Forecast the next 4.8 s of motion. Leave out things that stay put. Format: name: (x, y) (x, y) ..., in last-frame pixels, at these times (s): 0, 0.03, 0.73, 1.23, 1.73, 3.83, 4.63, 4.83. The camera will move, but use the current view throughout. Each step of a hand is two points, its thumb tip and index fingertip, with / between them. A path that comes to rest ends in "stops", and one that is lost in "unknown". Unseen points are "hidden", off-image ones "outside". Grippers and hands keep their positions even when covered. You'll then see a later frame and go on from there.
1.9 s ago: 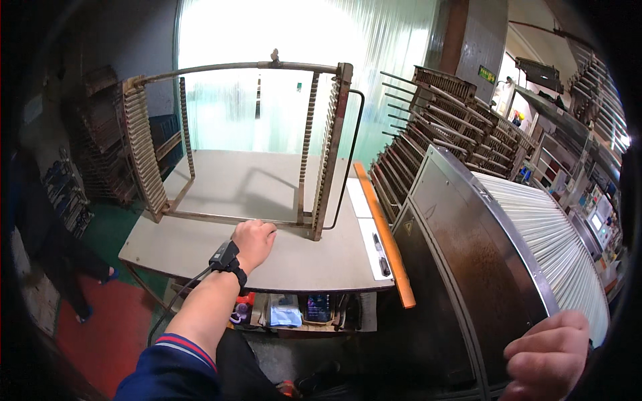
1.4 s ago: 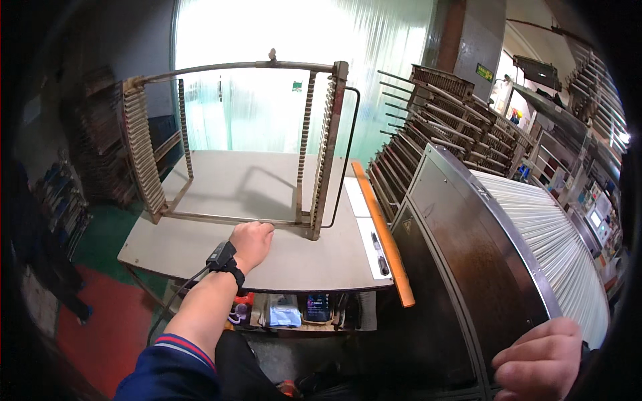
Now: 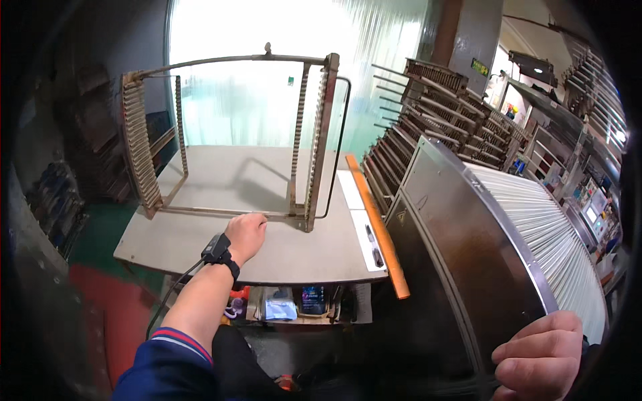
right hand: (485, 394)/(501, 371) (487, 396)/(503, 371) (508, 388)/(526, 364) unknown

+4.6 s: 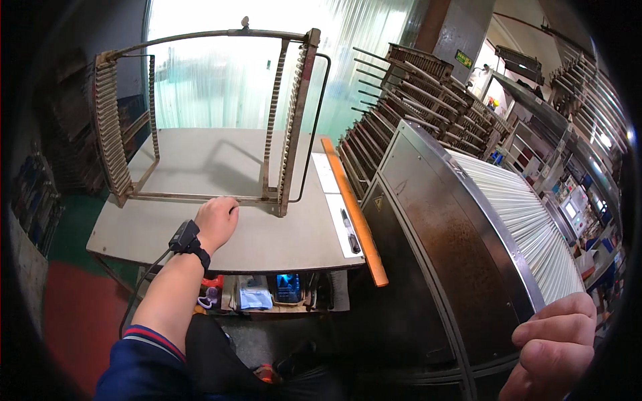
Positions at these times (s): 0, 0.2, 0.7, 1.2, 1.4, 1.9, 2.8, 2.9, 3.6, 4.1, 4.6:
left hand: (235, 210)/(234, 208) (233, 210)/(232, 208) (233, 210)/(233, 209) (231, 209)/(231, 205) (230, 208)/(230, 204) (230, 209)/(230, 203) (229, 209)/(230, 203) (229, 209)/(230, 203) (229, 208)/(229, 203) (223, 210)/(227, 201) (213, 205)/(215, 198)
right hand: (512, 369)/(531, 362) (516, 370)/(541, 356) (504, 256)/(503, 244) (482, 259)/(488, 254) (480, 264)/(485, 258) (478, 266)/(484, 261) (475, 269)/(481, 264) (475, 269)/(481, 264) (474, 270)/(479, 263) (468, 273)/(469, 265) (457, 262)/(457, 256)

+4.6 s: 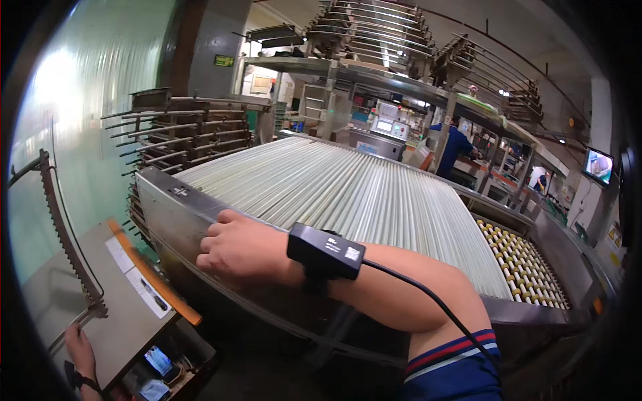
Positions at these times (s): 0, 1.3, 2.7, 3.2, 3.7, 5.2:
left hand: (79, 333)/(77, 326) (87, 330)/(83, 323) (85, 329)/(81, 332) (82, 330)/(82, 338) (82, 331)/(81, 339) (86, 328)/(83, 333)
right hand: (224, 269)/(221, 265) (239, 269)/(238, 263) (259, 261)/(242, 253) unknown

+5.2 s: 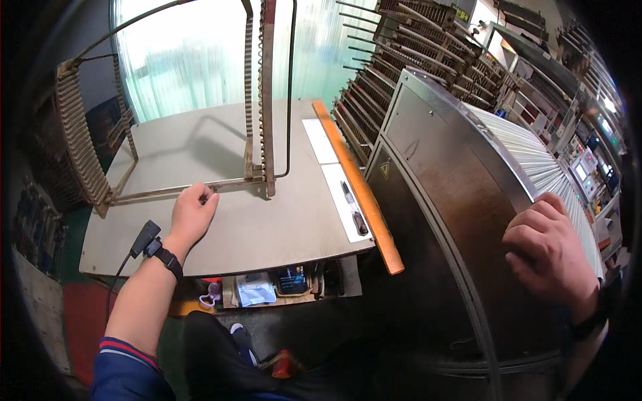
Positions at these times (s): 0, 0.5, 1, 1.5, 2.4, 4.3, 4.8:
left hand: (214, 196)/(206, 199) (215, 199)/(208, 201) (215, 198)/(206, 201) (214, 195)/(205, 198) (216, 198)/(206, 201) (231, 392)/(231, 388) outside

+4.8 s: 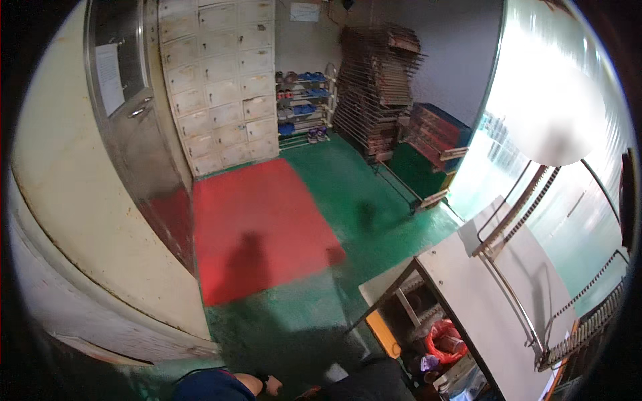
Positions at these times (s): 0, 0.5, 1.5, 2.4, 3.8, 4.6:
left hand: (286, 395)/(286, 390) (378, 377)/(380, 370) (384, 400)/(389, 400) outside/(376, 399) outside outside

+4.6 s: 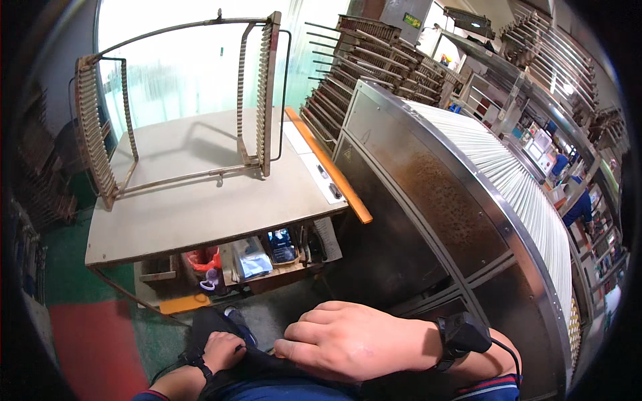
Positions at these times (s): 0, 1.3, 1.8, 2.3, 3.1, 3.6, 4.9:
left hand: (245, 352)/(243, 348) (249, 349)/(247, 346) (245, 350)/(243, 347) (245, 349)/(242, 346) (249, 348)/(246, 346) (251, 346)/(249, 343) (261, 349)/(257, 344)
right hand: (303, 364)/(282, 346) outside outside outside (363, 384)/(368, 383) (337, 356)/(338, 350) (455, 167)/(458, 146)

